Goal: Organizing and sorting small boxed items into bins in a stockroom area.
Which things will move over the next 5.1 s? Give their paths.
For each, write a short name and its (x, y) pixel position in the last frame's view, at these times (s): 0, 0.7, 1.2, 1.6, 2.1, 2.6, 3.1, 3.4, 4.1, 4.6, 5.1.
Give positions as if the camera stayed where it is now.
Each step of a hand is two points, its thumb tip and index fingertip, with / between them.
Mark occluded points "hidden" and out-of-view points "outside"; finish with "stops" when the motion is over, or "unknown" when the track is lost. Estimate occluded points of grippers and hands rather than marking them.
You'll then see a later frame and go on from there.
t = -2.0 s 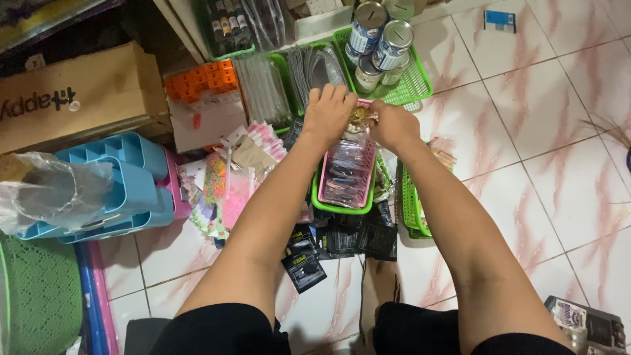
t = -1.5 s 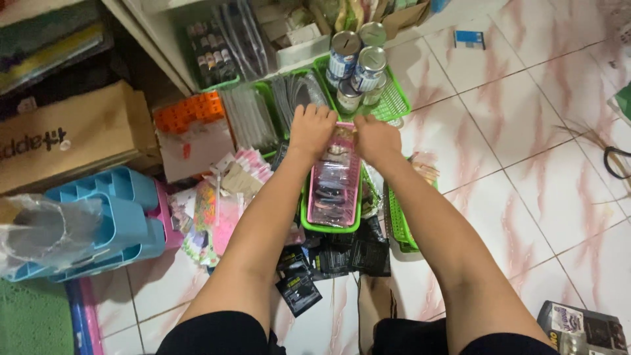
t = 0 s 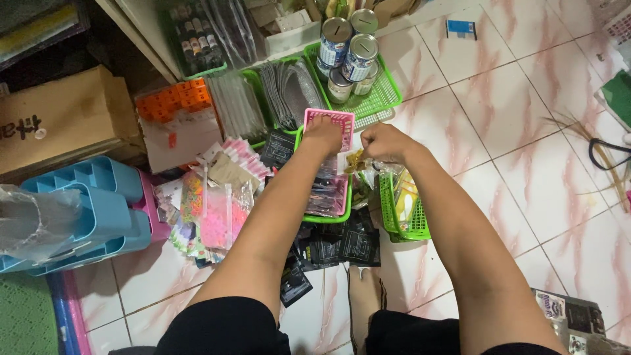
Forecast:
clear packet of gold items: (357, 160) (360, 160) (360, 155) (361, 128) (341, 131) (336, 129) (333, 133) stops
clear packet of black items: hidden hidden (333, 152) (343, 121) (333, 121) (328, 121) (327, 125) stops
left hand: (333, 143)/(334, 134) (332, 152)/(335, 143) (330, 135)/(334, 130) (331, 126)/(336, 120) (317, 116)/(320, 113) (315, 117)/(320, 111) (320, 118)/(324, 112) (325, 133)/(329, 114) (316, 152)/(313, 150) (312, 151)/(310, 144) (313, 153)/(311, 142)
right hand: (365, 159)/(374, 153) (372, 159)/(377, 156) (376, 150)/(376, 149) (375, 130)/(379, 126) (353, 135)/(355, 129) (353, 134)/(349, 131) (345, 133)/(347, 133) (342, 133)/(347, 131) (345, 135)/(343, 130) stops

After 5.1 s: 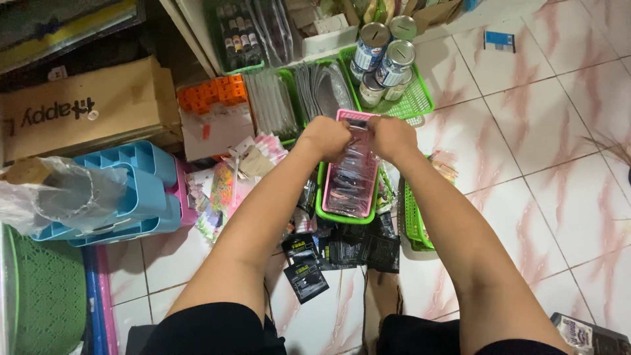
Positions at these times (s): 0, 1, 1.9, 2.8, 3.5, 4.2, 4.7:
right hand: (372, 140)/(372, 133) (367, 121)/(369, 113) (367, 143)/(358, 132) (367, 154)/(370, 129) (372, 148)/(375, 133) (369, 139)/(369, 132) (366, 141)/(364, 134)

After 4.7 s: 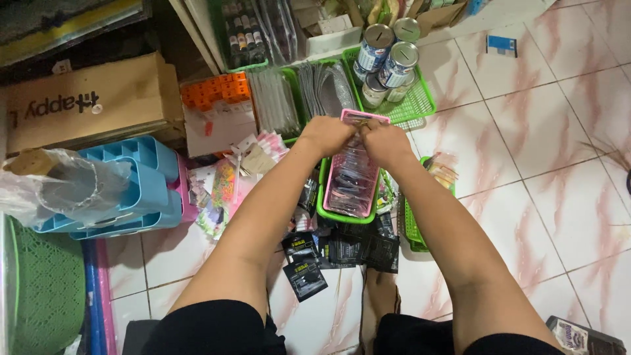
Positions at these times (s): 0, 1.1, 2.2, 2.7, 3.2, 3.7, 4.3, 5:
pink plastic basket of packets: (354, 165) (354, 165) (354, 165) (354, 156) (354, 152) stops
left hand: (344, 141)/(344, 138) (352, 142)/(355, 139) (348, 138)/(349, 131) (338, 142)/(329, 146) (327, 160)/(324, 155) (330, 157)/(327, 155) (332, 152)/(334, 153) (335, 151)/(335, 151)
right hand: (370, 140)/(368, 134) (372, 137)/(372, 129) (375, 142)/(368, 134) (366, 131)/(366, 146) (366, 123)/(348, 135) (371, 121)/(347, 137) (373, 112)/(347, 125) (374, 112)/(355, 127)

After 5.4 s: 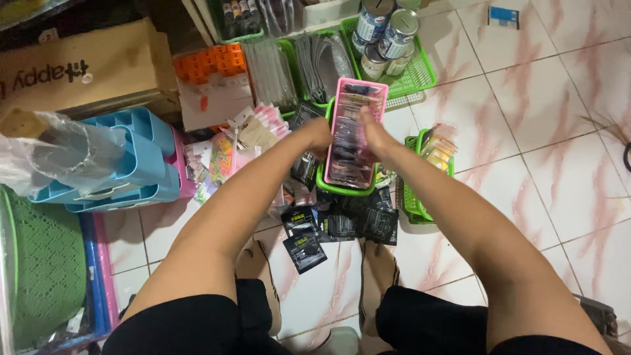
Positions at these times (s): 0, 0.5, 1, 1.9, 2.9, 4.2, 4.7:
pink plastic basket of packets: (355, 134) (358, 128) (357, 128) (346, 49) (172, 51) (160, 83) (157, 91)
plastic-wrapped jar with brown pieces: (61, 150) (61, 150) (61, 150) (61, 150) (61, 150) (50, 135) (36, 152)
left hand: (326, 147)/(325, 143) (285, 123)/(287, 121) (323, 144)/(322, 140) (313, 57)/(314, 50) (134, 82)/(135, 61) (101, 165)/(30, 118) (84, 164)/(87, 140)
right hand: (366, 107)/(353, 122) (384, 126)/(401, 136) (373, 151)/(372, 154) (377, 73)/(377, 60) (229, 107)/(208, 46) (210, 130)/(197, 91) (208, 132)/(193, 94)

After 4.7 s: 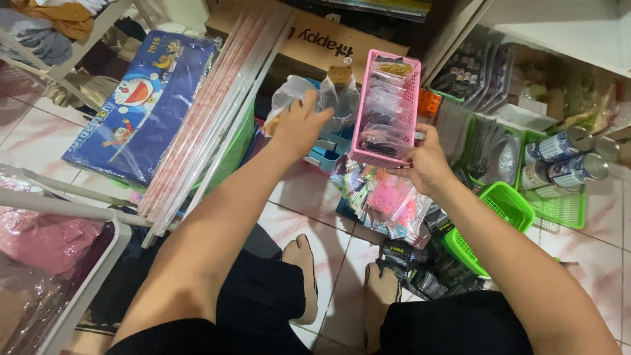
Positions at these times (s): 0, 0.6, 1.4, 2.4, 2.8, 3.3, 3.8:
pink plastic basket of packets: (386, 108) (366, 107) (366, 106) (371, 111) (367, 111) (385, 94) (403, 88)
plastic-wrapped jar with brown pieces: (315, 104) (300, 167) (318, 219) (331, 230) stops
left hand: (313, 124)/(329, 111) (288, 175)/(295, 157) (311, 230)/(319, 218) (294, 122)/(291, 132) (289, 129)/(289, 136) (350, 87)/(345, 90) (375, 107)/(380, 102)
right hand: (405, 157)/(412, 126) (388, 149)/(392, 126) (377, 148)/(386, 137) (381, 142)/(377, 138) (381, 143)/(380, 143) (398, 136)/(406, 138) (421, 120)/(425, 119)

